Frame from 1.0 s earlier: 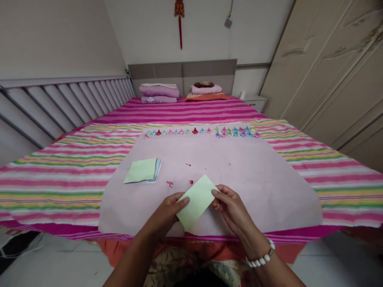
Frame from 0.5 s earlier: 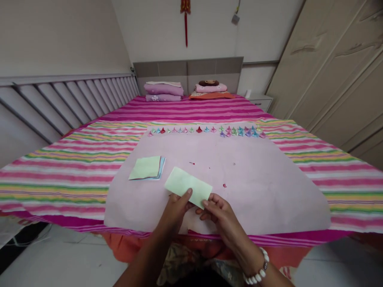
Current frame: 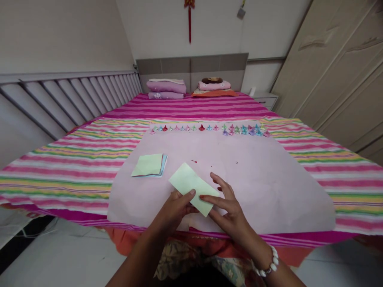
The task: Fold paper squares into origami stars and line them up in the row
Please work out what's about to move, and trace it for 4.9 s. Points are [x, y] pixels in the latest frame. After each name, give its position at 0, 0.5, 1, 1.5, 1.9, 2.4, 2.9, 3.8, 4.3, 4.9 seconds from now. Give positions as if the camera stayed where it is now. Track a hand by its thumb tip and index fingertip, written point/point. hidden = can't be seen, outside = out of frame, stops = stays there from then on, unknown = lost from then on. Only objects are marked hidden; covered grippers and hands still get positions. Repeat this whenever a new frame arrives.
light green origami paper: [193, 189] [190, 185] [194, 183] [201, 188] [205, 193] [208, 197] [211, 202] [209, 201] [204, 209] [209, 198]
left hand: [197, 189]/[203, 188] [198, 194]/[203, 196] [200, 193]/[199, 201] [198, 190]/[197, 194] [201, 195]/[192, 194] [200, 193]/[200, 187] [203, 194]/[202, 193] [200, 196]/[198, 197] [204, 183]/[203, 188] [206, 194]/[208, 193]
right hand: [211, 205]/[201, 198] [208, 200]/[207, 199] [204, 199]/[206, 193] [204, 203]/[206, 201] [209, 192]/[209, 192] [207, 192]/[207, 189] [204, 190]/[207, 191] [203, 195]/[209, 201] [197, 206]/[206, 212] [202, 193]/[210, 202]

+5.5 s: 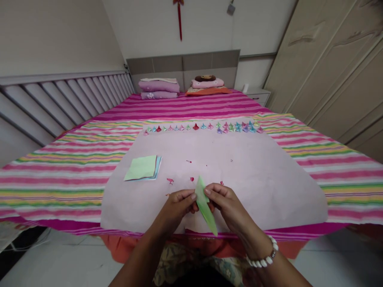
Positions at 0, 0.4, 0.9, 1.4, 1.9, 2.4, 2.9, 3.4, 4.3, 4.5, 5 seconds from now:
light green origami paper: [204, 205] [204, 205] [204, 203] [202, 194] [201, 197] [201, 198] [202, 201] [202, 188] [199, 188] [198, 191] [194, 188]
left hand: [198, 195]/[204, 199] [198, 195]/[205, 200] [199, 196]/[204, 197] [203, 194]/[203, 190] [201, 198]/[203, 191] [196, 197]/[199, 184] [196, 198]/[202, 189] [195, 187]/[201, 189] [206, 197]/[205, 198] [202, 190]/[201, 199] [193, 178]/[194, 187]
right hand: [204, 189]/[204, 197] [204, 189]/[204, 196] [200, 198]/[199, 190] [204, 195]/[196, 189] [206, 196]/[199, 190] [210, 199]/[198, 187] [213, 197]/[203, 194] [209, 195]/[210, 178] [201, 200]/[205, 205] [199, 202]/[205, 210] [203, 209]/[205, 213]

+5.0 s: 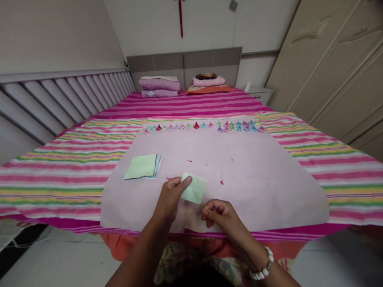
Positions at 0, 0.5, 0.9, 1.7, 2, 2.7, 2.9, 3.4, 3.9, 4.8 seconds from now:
light green origami paper: [194, 188] [205, 190] [206, 190] [209, 193] [206, 193] [207, 194] [208, 194] [208, 194] [205, 197] [203, 196]
left hand: [192, 178]/[193, 187] [206, 197]/[198, 172] [200, 196]/[198, 185] [205, 201]/[203, 200] [207, 203]/[201, 181] [203, 200]/[199, 193] [203, 200]/[202, 194] [195, 188]/[200, 202] [205, 201]/[199, 183] [204, 194]/[205, 200]
right hand: [203, 209]/[204, 213] [203, 199]/[206, 202] [203, 199]/[204, 198] [208, 201]/[208, 199] [208, 202]/[207, 201] [206, 202]/[206, 201] [206, 202]/[206, 200] [205, 201]/[206, 200] [207, 205]/[206, 203] [204, 201]/[205, 200]

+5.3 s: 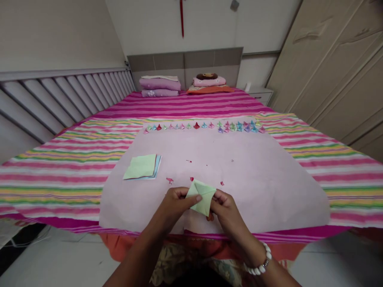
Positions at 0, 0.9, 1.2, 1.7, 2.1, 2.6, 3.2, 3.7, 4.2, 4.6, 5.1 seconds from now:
light green origami paper: [202, 197] [205, 198] [206, 198] [209, 193] [209, 193] [208, 195] [210, 196] [207, 195] [205, 196] [205, 197] [206, 202]
left hand: [203, 197]/[204, 203] [204, 197]/[202, 204] [208, 203]/[205, 203] [207, 198]/[203, 197] [203, 194]/[199, 203] [205, 198]/[194, 193] [204, 201]/[211, 198] [203, 201]/[209, 190] [203, 206]/[206, 193] [201, 200]/[205, 196] [205, 202]/[210, 199]
right hand: [201, 198]/[202, 201] [207, 194]/[210, 198] [205, 197]/[206, 199] [208, 192]/[206, 192] [208, 192]/[206, 191] [207, 194]/[207, 197] [212, 197]/[217, 188] [214, 198]/[215, 188] [213, 201]/[211, 193] [214, 200]/[209, 200] [211, 200]/[209, 204]

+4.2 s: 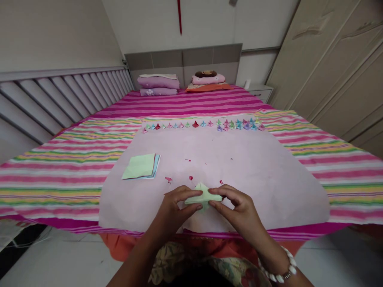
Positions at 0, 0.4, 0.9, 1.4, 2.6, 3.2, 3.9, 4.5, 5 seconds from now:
light green origami paper: [203, 195] [203, 196] [204, 201] [203, 207] [202, 207] [202, 206] [200, 206] [205, 203] [200, 194]
left hand: [202, 205]/[204, 192] [199, 200]/[203, 195] [203, 202]/[208, 198] [203, 201]/[205, 206] [196, 192]/[199, 193] [200, 201]/[193, 205] [197, 197]/[195, 198] [201, 198]/[200, 196] [200, 198]/[206, 196]
right hand: [212, 200]/[209, 193] [212, 199]/[207, 199] [209, 199]/[207, 203] [206, 201]/[208, 206] [203, 201]/[208, 208] [206, 199]/[207, 204] [203, 202]/[205, 197] [205, 199]/[206, 197] [206, 198]/[199, 189]

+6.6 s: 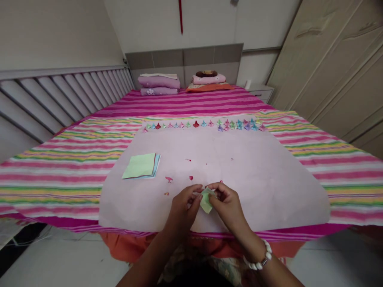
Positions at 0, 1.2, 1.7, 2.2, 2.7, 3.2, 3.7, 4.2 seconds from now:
light green origami paper: [206, 200] [204, 194] [198, 195] [196, 194] [199, 193] stops
left hand: [201, 196]/[203, 189] [204, 196]/[203, 193] [205, 195]/[209, 195] [200, 193]/[202, 193] [203, 194]/[204, 192] [204, 197]/[207, 195] [208, 200]/[208, 199] [206, 198]/[205, 202]
right hand: [208, 195]/[207, 191] [206, 196]/[206, 182] [207, 193]/[205, 191] [210, 199]/[208, 202] [216, 203]/[209, 202] [216, 201]/[213, 201] [214, 208]/[208, 204] [216, 200]/[217, 207]

